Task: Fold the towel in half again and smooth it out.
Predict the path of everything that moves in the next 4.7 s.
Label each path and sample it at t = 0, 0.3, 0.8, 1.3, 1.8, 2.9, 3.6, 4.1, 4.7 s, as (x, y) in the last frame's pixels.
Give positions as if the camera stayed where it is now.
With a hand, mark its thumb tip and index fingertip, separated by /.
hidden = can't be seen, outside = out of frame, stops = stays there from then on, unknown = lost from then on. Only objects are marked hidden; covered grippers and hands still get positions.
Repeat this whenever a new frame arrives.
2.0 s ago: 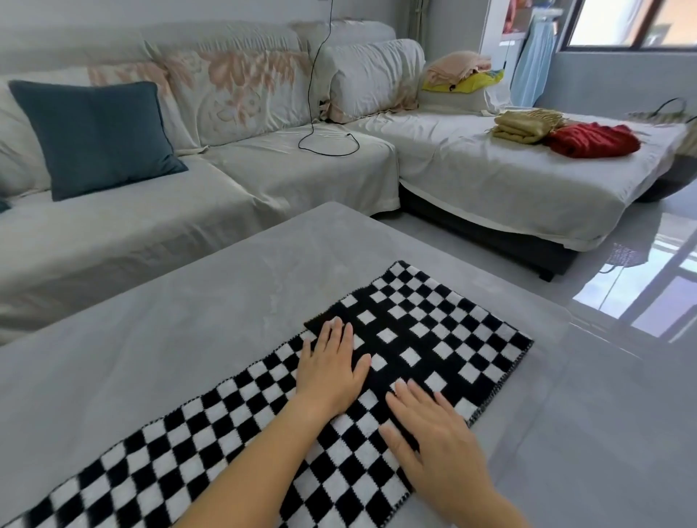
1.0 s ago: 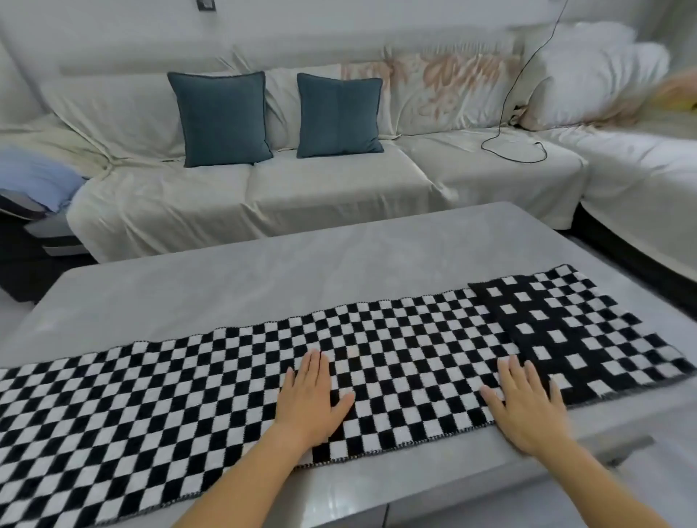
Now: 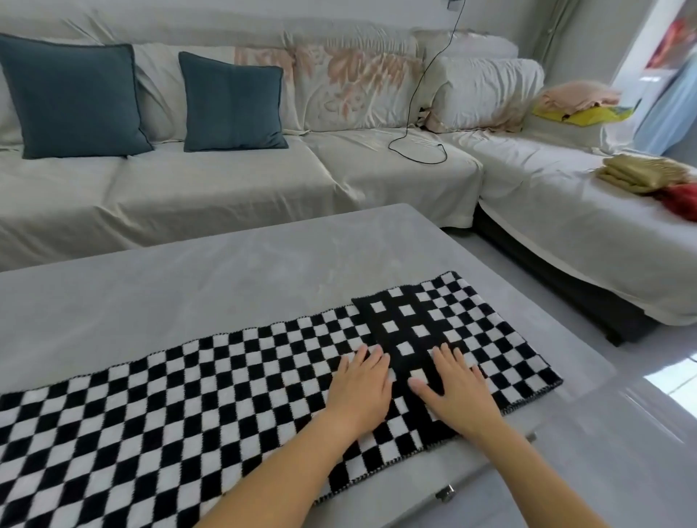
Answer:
black and white checkered towel: (267, 397) (267, 397) (267, 397) (293, 386) (419, 357) (391, 362) (281, 417) (248, 424) (208, 446)
left hand: (390, 371)/(384, 342) (416, 348)/(395, 315) (405, 347)/(380, 319) (421, 341)/(396, 309) (478, 315)/(483, 279) (418, 270)/(415, 267) (272, 324)/(271, 322) (215, 334)/(216, 337) (228, 377)/(239, 329)
right hand: (411, 376)/(436, 342) (413, 383)/(436, 344) (508, 340)/(524, 335) (509, 347)/(522, 337) (516, 362)/(531, 351) (499, 346)/(510, 343) (302, 456)/(319, 452) (217, 503)/(240, 491) (216, 508)/(265, 474)

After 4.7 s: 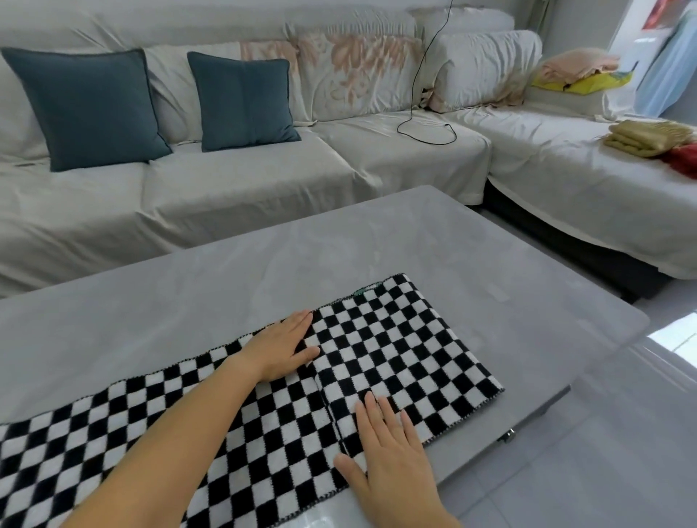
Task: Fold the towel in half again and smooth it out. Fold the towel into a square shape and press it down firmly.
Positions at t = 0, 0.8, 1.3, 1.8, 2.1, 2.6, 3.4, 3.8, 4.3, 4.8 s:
black and white checkered towel: (278, 419) (295, 384) (381, 365) (301, 393) (219, 420) (150, 463) (99, 495) (94, 503) (89, 505) (89, 508)
left hand: (320, 348)/(311, 309) (387, 308)/(365, 285) (417, 294)/(413, 286) (333, 277)/(331, 274) (243, 302)/(254, 300) (151, 364)/(180, 356) (130, 388)/(130, 363) (149, 386)/(137, 361) (144, 391)/(128, 361) (144, 395)/(112, 376)
right hand: (338, 450)/(362, 426) (471, 355)/(480, 352) (461, 362)/(474, 371) (406, 373)/(414, 375) (307, 434)/(314, 433) (151, 524)/(174, 488) outside outside outside outside

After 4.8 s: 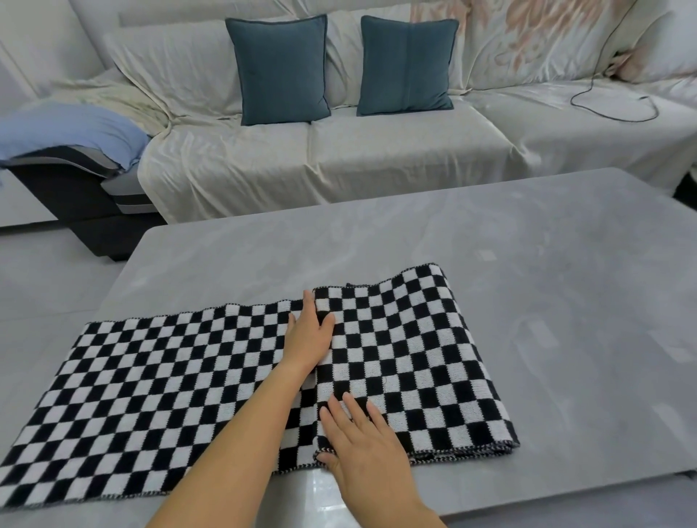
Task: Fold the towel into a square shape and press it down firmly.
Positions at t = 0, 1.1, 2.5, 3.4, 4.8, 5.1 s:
black and white checkered towel: (267, 386) (264, 386) (292, 386) (333, 378) (475, 333) (476, 331)
left hand: (331, 312)/(306, 290) (389, 301)/(385, 271) (375, 359)/(351, 322) (428, 351)/(394, 314) (584, 320)/(541, 282) (583, 320)/(542, 283)
right hand: (327, 432)/(333, 437) (413, 357)/(429, 317) (451, 333)/(466, 333) (434, 352)/(431, 316) (607, 317)/(592, 290) (606, 317)/(591, 290)

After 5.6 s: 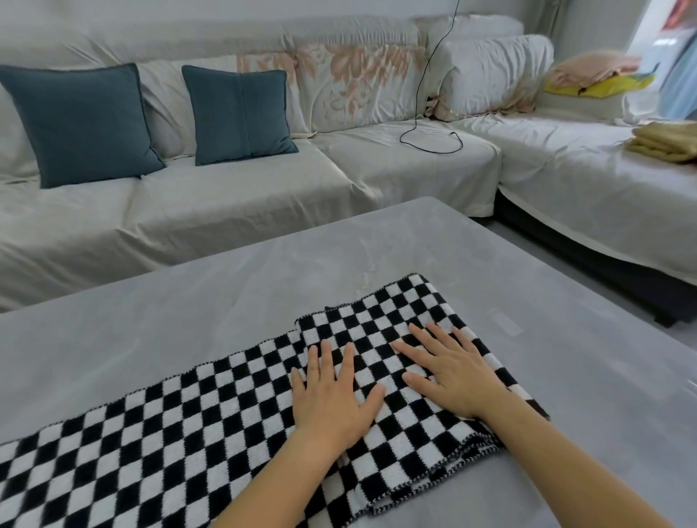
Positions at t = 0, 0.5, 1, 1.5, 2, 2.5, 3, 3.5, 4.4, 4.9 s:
black and white checkered towel: (283, 425) (301, 412) (286, 415) (277, 418) (171, 484) (82, 525) outside outside outside outside
left hand: (379, 379)/(346, 337) (377, 399)/(331, 353) (380, 405)/(336, 359) (375, 403)/(334, 358) (318, 424)/(304, 383) (159, 358)/(203, 355) (161, 426)/(138, 389) (143, 429)/(126, 392) (143, 437)/(117, 410) (163, 447)/(120, 412)
right hand: (404, 369)/(394, 336) (405, 371)/(394, 337) (422, 366)/(429, 331) (470, 363)/(506, 382) (412, 320)/(418, 320) (199, 444)/(216, 410) outside/(126, 524) outside (203, 513)/(247, 424) (237, 462)/(264, 407)

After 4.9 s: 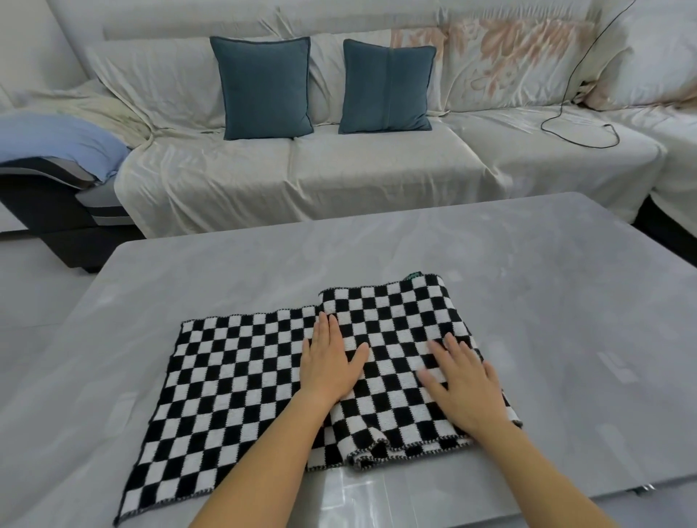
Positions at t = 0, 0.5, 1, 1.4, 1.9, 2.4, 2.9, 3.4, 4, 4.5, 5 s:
black and white checkered towel: (321, 386) (322, 385) (372, 397) (373, 391) (328, 393) (320, 392) (288, 398) (288, 399) (299, 400) stops
left hand: (365, 342)/(331, 312) (378, 377)/(336, 338) (437, 383)/(391, 343) (437, 362)/(393, 327) (349, 316)/(330, 309) (313, 337)/(296, 314) (238, 362)/(232, 333) (261, 387)/(223, 355) (280, 351)/(248, 323) (269, 399)/(233, 364) (281, 387)/(242, 352)
right hand: (423, 364)/(435, 335) (469, 355)/(483, 374) (532, 362)/(544, 380) (504, 362)/(509, 344) (371, 355)/(376, 323) (369, 359)/(382, 333) (312, 415)/(334, 362) (294, 424)/(313, 369) (288, 400)/(307, 351) (294, 439)/(313, 377) (293, 357)/(312, 317)

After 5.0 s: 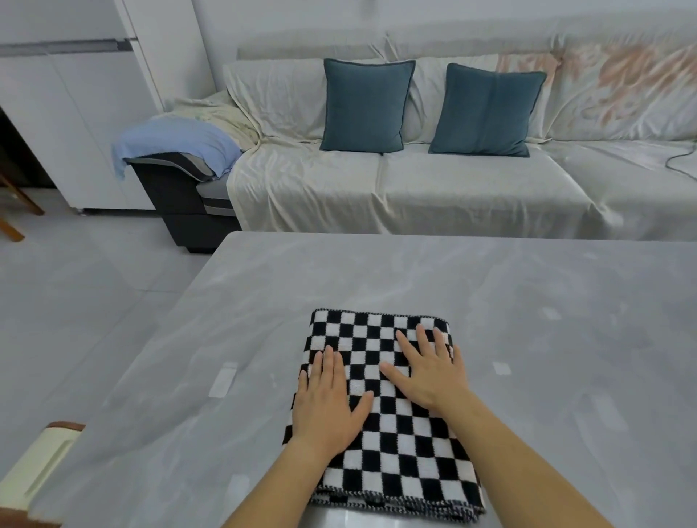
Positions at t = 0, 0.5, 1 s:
black and white checkered towel: (381, 405) (377, 402) (306, 335)
left hand: (368, 388)/(333, 347) (374, 446)/(348, 389) (295, 366)/(282, 331)
right hand: (382, 363)/(400, 328) (407, 471)/(420, 403) (313, 373)/(335, 332)

